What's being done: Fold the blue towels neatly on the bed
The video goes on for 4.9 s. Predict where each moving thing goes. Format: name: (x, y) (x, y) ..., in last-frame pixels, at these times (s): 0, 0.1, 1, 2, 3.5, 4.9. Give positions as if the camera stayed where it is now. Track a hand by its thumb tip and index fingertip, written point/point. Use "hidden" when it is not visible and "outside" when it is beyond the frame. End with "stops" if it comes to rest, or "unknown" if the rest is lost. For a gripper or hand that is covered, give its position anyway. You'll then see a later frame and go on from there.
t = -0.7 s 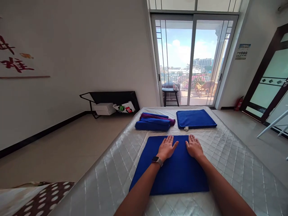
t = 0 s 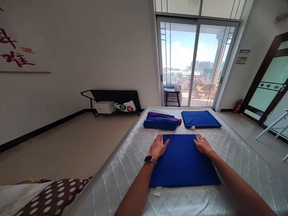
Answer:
left hand: (168, 140)/(161, 135) (168, 140)/(161, 135) (193, 144)/(192, 138) (168, 140)/(162, 136) (195, 163)/(197, 158) (159, 189)/(159, 182)
right hand: (194, 140)/(196, 134) (194, 139)/(196, 134) (193, 140)/(194, 134) (194, 139)/(195, 134) (194, 149)/(191, 143) (212, 184)/(209, 183)

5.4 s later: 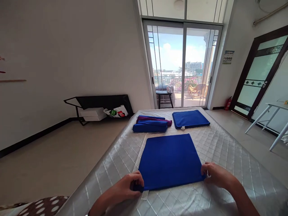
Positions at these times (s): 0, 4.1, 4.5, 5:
folded blue towel: (170, 160) outside (195, 110) (191, 114)
left hand: (137, 194)/(142, 189) (150, 197)/(150, 184) (173, 90)/(172, 92) (178, 117)/(179, 118)
right hand: (209, 180)/(202, 178) outside/(286, 169) (222, 90)/(221, 91) (209, 113)/(206, 114)

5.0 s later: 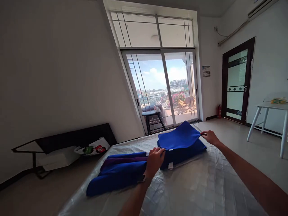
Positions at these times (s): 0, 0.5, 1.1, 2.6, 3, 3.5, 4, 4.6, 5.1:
folded blue towel: (180, 139) (180, 143) stops
blue towel: (122, 170) (122, 170) (122, 170) (122, 170) (122, 170) (123, 171) (124, 157) (142, 139) (144, 128)
left hand: (162, 149)/(165, 149) (162, 160)/(164, 160) (163, 163)/(165, 164) (174, 169)/(175, 159) (163, 166)/(166, 161) (103, 165)/(108, 166) (108, 176)/(112, 157) (130, 164)/(132, 162) (138, 164)/(142, 144)
right hand: (201, 133)/(198, 134) (204, 142)/(201, 142) (203, 145)/(201, 146) (190, 159)/(186, 151) (187, 153)/(187, 153) (139, 168)/(138, 160) (135, 149)/(138, 144) (148, 129)/(157, 120) (135, 140)/(145, 130)

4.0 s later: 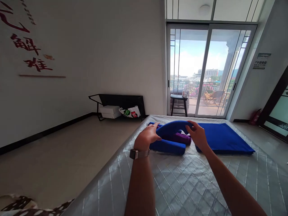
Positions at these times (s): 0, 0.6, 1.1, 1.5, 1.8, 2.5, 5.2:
blue towel: (171, 128) (199, 118) (204, 107) (213, 113) (213, 113) (194, 117) (194, 152)
left hand: (160, 138)/(161, 124) (189, 136)/(188, 135) (203, 141)/(200, 123) (204, 131)/(202, 119) (204, 125)/(198, 127) (205, 120)/(196, 122) unknown
right hand: (186, 125)/(185, 121) (217, 110)/(219, 103) (202, 116)/(204, 109) (215, 112)/(217, 108) (215, 111)/(218, 107) (204, 124)/(200, 107) unknown

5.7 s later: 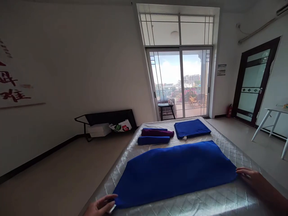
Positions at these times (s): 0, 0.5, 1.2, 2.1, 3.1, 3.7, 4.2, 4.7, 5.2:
blue towel: (176, 170) (177, 177) (176, 173) stops

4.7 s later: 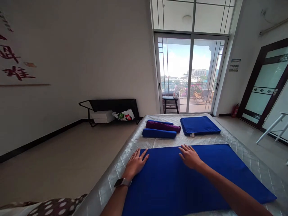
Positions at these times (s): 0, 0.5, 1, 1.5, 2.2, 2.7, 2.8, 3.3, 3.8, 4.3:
right hand: (181, 153)/(179, 147) (203, 151)/(202, 145) (223, 147)/(220, 142) (174, 159)/(173, 150) (221, 148)/(222, 143) (171, 161)/(170, 152) (168, 163)/(167, 153) (198, 155)/(198, 150) (197, 152)/(196, 147) (179, 158)/(178, 150)

